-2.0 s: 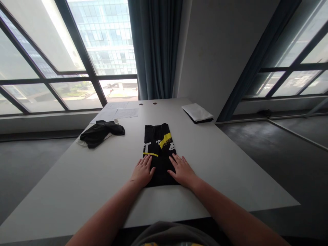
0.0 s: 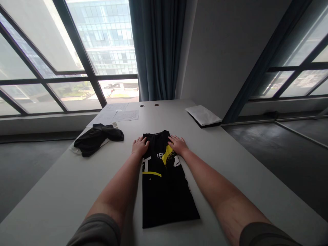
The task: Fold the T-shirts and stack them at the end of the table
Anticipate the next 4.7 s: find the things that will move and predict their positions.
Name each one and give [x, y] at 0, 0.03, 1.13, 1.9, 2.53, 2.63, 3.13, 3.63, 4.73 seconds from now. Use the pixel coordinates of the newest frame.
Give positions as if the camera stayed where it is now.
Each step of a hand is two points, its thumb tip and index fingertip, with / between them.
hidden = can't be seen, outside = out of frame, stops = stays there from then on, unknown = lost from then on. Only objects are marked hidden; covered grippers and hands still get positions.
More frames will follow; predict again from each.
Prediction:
black T-shirt with yellow and white print: [164, 174] [164, 175] [165, 178] [166, 181] [165, 181] [166, 181] [165, 180] [164, 179] [165, 177]
left hand: [149, 141]/[147, 137] [149, 140]/[147, 137] [145, 155]/[147, 152] [162, 154]/[160, 146] [143, 149]/[143, 148] [143, 148]/[143, 148] [145, 147]/[142, 150] [142, 154]/[141, 154] [140, 201]/[149, 197]
right hand: [169, 142]/[169, 137] [169, 141]/[169, 136] [178, 152]/[172, 149] [165, 152]/[165, 143] [175, 148]/[173, 144] [174, 149]/[173, 145] [175, 151]/[174, 151] [179, 156]/[177, 155] [194, 198]/[186, 193]

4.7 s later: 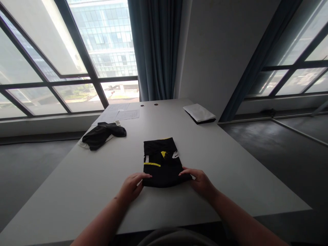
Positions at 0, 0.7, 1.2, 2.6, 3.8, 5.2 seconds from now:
black T-shirt with yellow and white print: [163, 163] [162, 157] [162, 157] [162, 158] [158, 153] [157, 152]
left hand: [142, 182]/[150, 179] [147, 149]/[146, 153] [158, 151]/[157, 144] [147, 149]/[144, 146] [142, 149]/[142, 144] [131, 150]/[128, 145]
right hand: [188, 179]/[181, 175] [174, 146]/[175, 145] [164, 152]/[164, 146] [172, 149]/[170, 143] [171, 146]/[169, 140] unknown

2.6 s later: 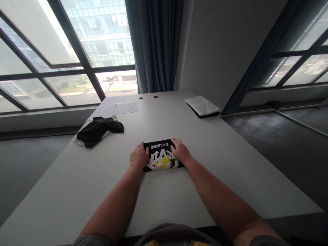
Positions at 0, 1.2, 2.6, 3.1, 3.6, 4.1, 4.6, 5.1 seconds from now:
black T-shirt with yellow and white print: [161, 155] [158, 150] stops
left hand: [146, 147]/[142, 143] [140, 146]/[140, 140] [129, 148]/[125, 142] [132, 146]/[131, 141] [157, 150]/[158, 141] [152, 150]/[152, 142] [149, 152]/[147, 144] [149, 152]/[147, 144]

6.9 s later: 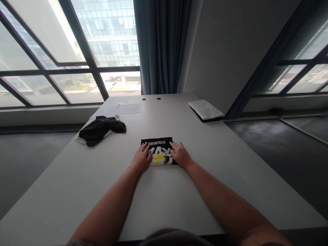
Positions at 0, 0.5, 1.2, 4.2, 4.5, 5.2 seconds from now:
black T-shirt with yellow and white print: [160, 152] [161, 151] [161, 151] [209, 106] stops
right hand: [171, 150]/[169, 142] [174, 144]/[171, 137] [169, 153]/[166, 142] [211, 109]/[216, 105] unknown

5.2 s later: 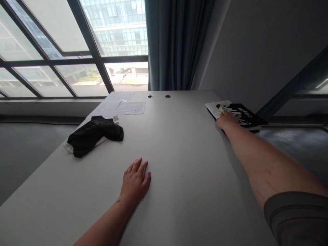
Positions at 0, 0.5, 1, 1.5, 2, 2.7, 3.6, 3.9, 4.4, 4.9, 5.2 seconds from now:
plain black garment: [94, 135] [94, 135] [94, 135] [94, 135] [94, 135] [92, 133] [96, 132] [132, 154] [155, 174] [153, 169] [157, 171]
right hand: [219, 116]/[219, 113] [214, 122]/[216, 114] [216, 119]/[219, 113] [227, 117]/[229, 114] [243, 132]/[259, 130] [155, 173]/[160, 158] [159, 183]/[155, 172] [175, 181]/[171, 168] [164, 188]/[162, 170] [175, 181]/[172, 176] [190, 177]/[187, 172]

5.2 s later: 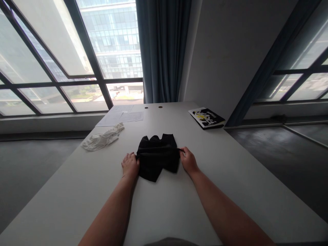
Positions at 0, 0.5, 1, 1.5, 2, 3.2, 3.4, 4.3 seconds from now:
plain black garment: [158, 156] [161, 156] [164, 156] [164, 153] [164, 153] [166, 150] [165, 153] [166, 155]
left hand: [138, 158]/[136, 156] [138, 154]/[135, 150] [145, 161]/[147, 160] [149, 164]/[150, 166] [147, 170]/[149, 171] [151, 161]/[153, 161] [150, 160]/[151, 161] [155, 171]/[153, 172]
right hand: [180, 151]/[178, 150] [193, 146]/[193, 145] [160, 176]/[155, 168] [166, 162]/[165, 164] [169, 157]/[172, 163] [169, 159]/[166, 160] [169, 158]/[166, 161] [167, 160]/[171, 160]

